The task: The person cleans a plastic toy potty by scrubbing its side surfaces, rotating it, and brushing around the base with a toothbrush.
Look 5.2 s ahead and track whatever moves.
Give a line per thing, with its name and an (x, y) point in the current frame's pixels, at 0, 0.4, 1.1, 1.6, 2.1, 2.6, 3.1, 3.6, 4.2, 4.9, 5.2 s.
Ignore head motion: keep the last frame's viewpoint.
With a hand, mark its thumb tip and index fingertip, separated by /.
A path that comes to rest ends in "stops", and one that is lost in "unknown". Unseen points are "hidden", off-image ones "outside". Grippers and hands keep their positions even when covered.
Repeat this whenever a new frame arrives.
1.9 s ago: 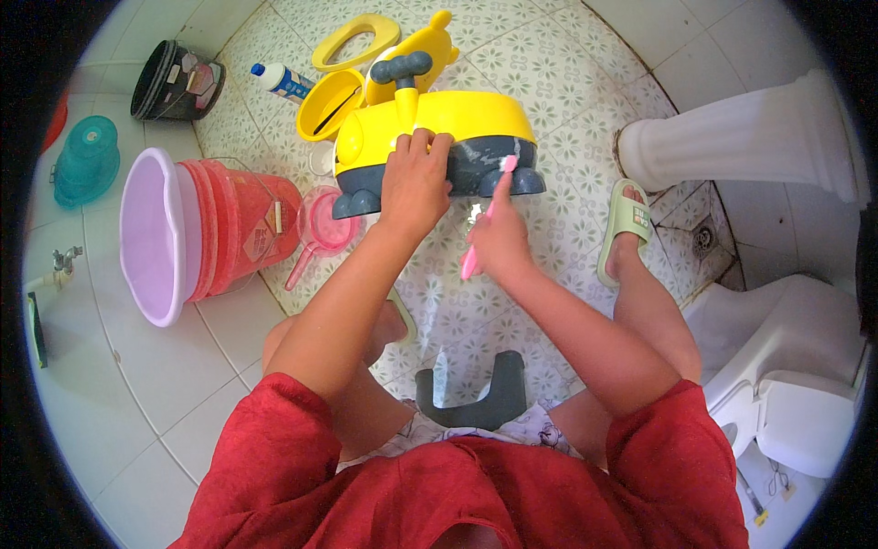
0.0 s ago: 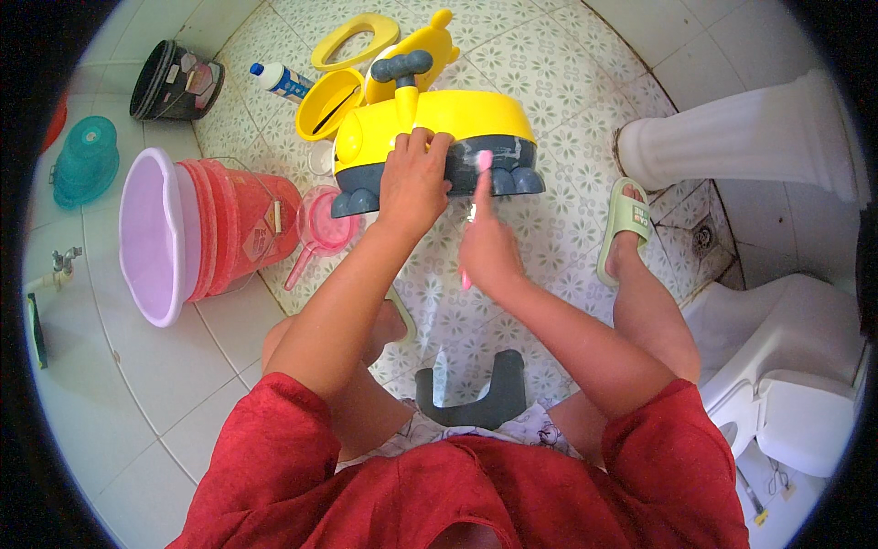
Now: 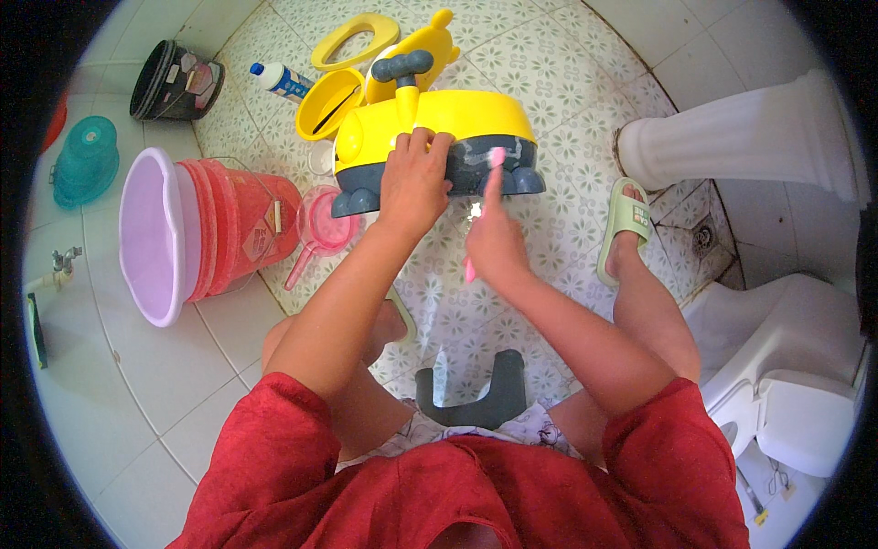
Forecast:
pink toothbrush: (484, 211) (471, 219) (489, 205) (474, 208) (470, 217) (486, 215) (492, 200) (528, 205) (520, 194) (479, 205) (505, 191)
right hand: (478, 223)/(507, 160) (475, 234)/(492, 168) (475, 225)/(503, 152) (471, 236)/(486, 157) (469, 246)/(480, 169) (486, 232)/(494, 171) (486, 213)/(494, 155) (530, 223)/(521, 165) (521, 209)/(527, 158) (483, 245)/(482, 176) (496, 219)/(513, 153)

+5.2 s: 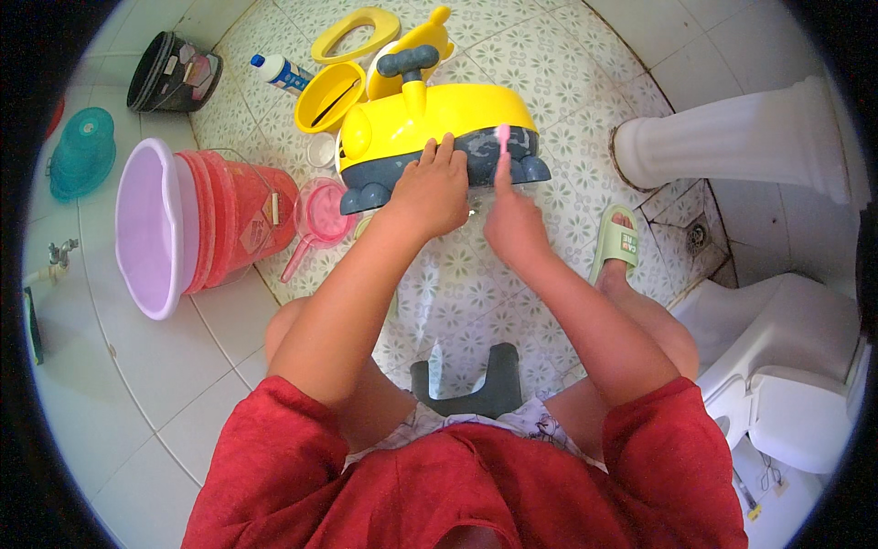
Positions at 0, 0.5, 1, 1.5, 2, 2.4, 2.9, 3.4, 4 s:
pink toothbrush: (502, 185) (485, 192) (474, 204) (495, 197) (514, 196) (510, 193) (509, 196) (499, 204) (489, 220)
left hand: (457, 194)/(457, 151) (448, 196)/(449, 162) (444, 192)/(452, 175) (440, 193)/(447, 177) (443, 196)/(450, 178) (444, 193)/(450, 178) (443, 192)/(450, 178) (449, 196)/(449, 164) (453, 178)/(458, 155)
right hand: (493, 213)/(511, 149) (488, 225)/(488, 160) (483, 240)/(475, 170) (496, 231)/(501, 162) (507, 223)/(525, 161) (502, 221)/(523, 162) (495, 229)/(518, 167) (488, 235)/(512, 174) (479, 247)/(502, 185)

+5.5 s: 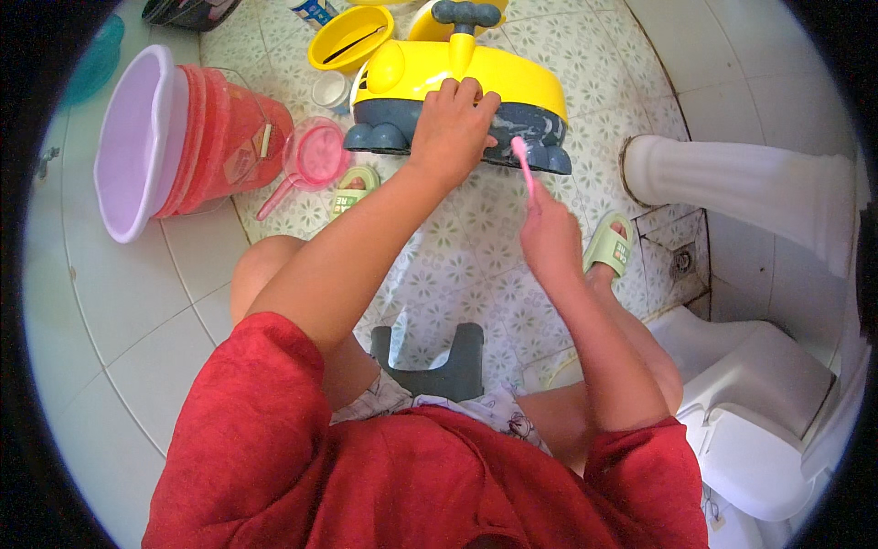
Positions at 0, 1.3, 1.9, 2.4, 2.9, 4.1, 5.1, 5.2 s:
pink toothbrush: (531, 187) (526, 191) (526, 189) (549, 180) (528, 191) (549, 185) (531, 196) (553, 190)
right hand: (531, 204)/(528, 187) (530, 203)/(527, 192) (535, 194)/(533, 187) (547, 190)/(543, 181) (539, 199)/(534, 193) (548, 203)/(547, 190) (536, 222)/(536, 198) (554, 211)/(555, 187)

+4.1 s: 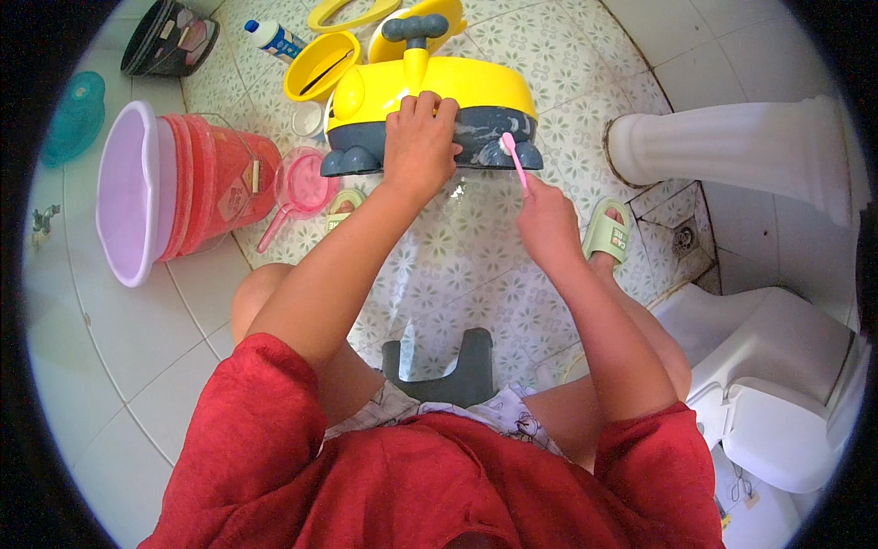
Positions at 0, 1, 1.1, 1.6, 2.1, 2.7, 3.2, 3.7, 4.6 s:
pink toothbrush: (523, 181) (506, 195) (528, 185) (523, 190) (510, 193) (502, 195) (519, 180) (507, 191) (515, 186)
right hand: (524, 200)/(522, 186) (515, 220)/(513, 196) (531, 206)/(530, 183) (525, 218)/(530, 182) (516, 219)/(518, 183) (508, 221)/(511, 184) (523, 211)/(526, 177) (516, 218)/(517, 185) (522, 212)/(525, 180)

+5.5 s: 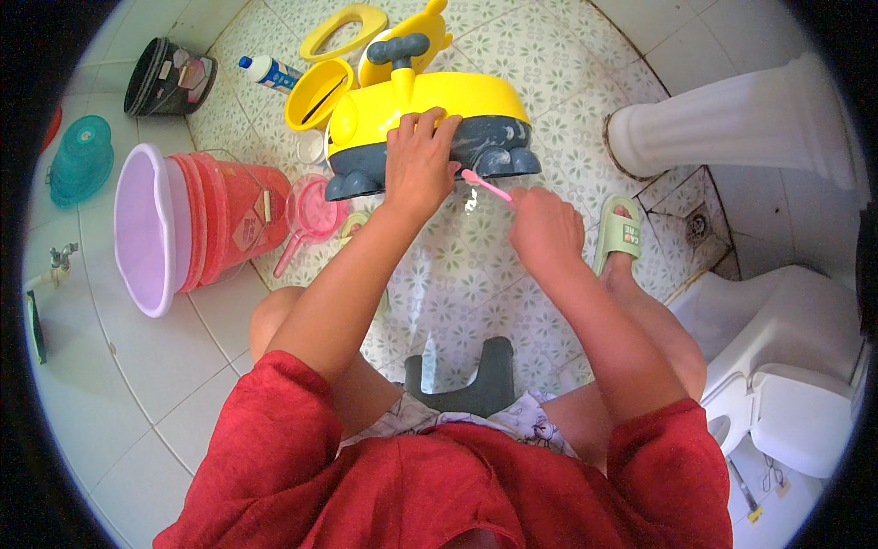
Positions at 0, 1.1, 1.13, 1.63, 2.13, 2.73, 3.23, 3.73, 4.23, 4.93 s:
yellow and gray toy potty: (427, 121) (425, 121) (424, 122) (427, 119) (426, 122) (429, 120) (428, 123) (426, 121) (426, 119) (406, 117)
pink toothbrush: (509, 199) (518, 180) (513, 184) (523, 189) (516, 199) (517, 194) (514, 200) (516, 193) (509, 182) (493, 178)
left hand: (451, 163)/(458, 116) (455, 166)/(458, 117) (454, 166)/(458, 117) (454, 166)/(466, 115) (449, 166)/(460, 116) (451, 166)/(462, 116) (451, 166)/(461, 116) (455, 154)/(448, 108) (421, 80)/(392, 72) (439, 191)/(450, 144)
right hand: (523, 211)/(519, 205) (529, 202)/(527, 191) (529, 204)/(526, 193) (527, 219)/(532, 198) (516, 229)/(528, 200) (514, 221)/(529, 186) (514, 230)/(530, 197) (516, 215)/(531, 184) (499, 206)/(523, 169) (492, 192)/(494, 161)

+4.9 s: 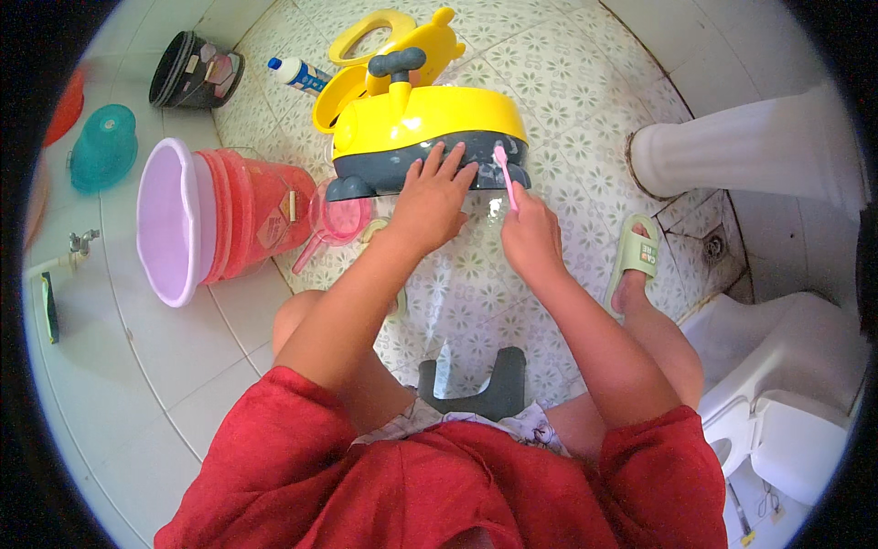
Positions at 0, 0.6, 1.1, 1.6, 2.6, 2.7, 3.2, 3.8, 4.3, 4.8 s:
pink toothbrush: (512, 195) (509, 220) (502, 232) (517, 208) (506, 217) (528, 204) (510, 223) (520, 219) (525, 217) (516, 223)
left hand: (458, 205)/(470, 160) (464, 195)/(471, 169) (466, 194)/(473, 168) (469, 193)/(477, 167) (464, 195)/(477, 169) (467, 193)/(479, 166) (475, 196)/(480, 167) stops
right hand: (510, 209)/(513, 178) (508, 255)/(512, 203) (505, 265)/(509, 216) (510, 232)/(517, 190) (509, 242)/(520, 199) (514, 235)/(525, 191) (511, 254)/(518, 209) (514, 254)/(525, 206) (517, 255)/(529, 202) (507, 260)/(524, 205)

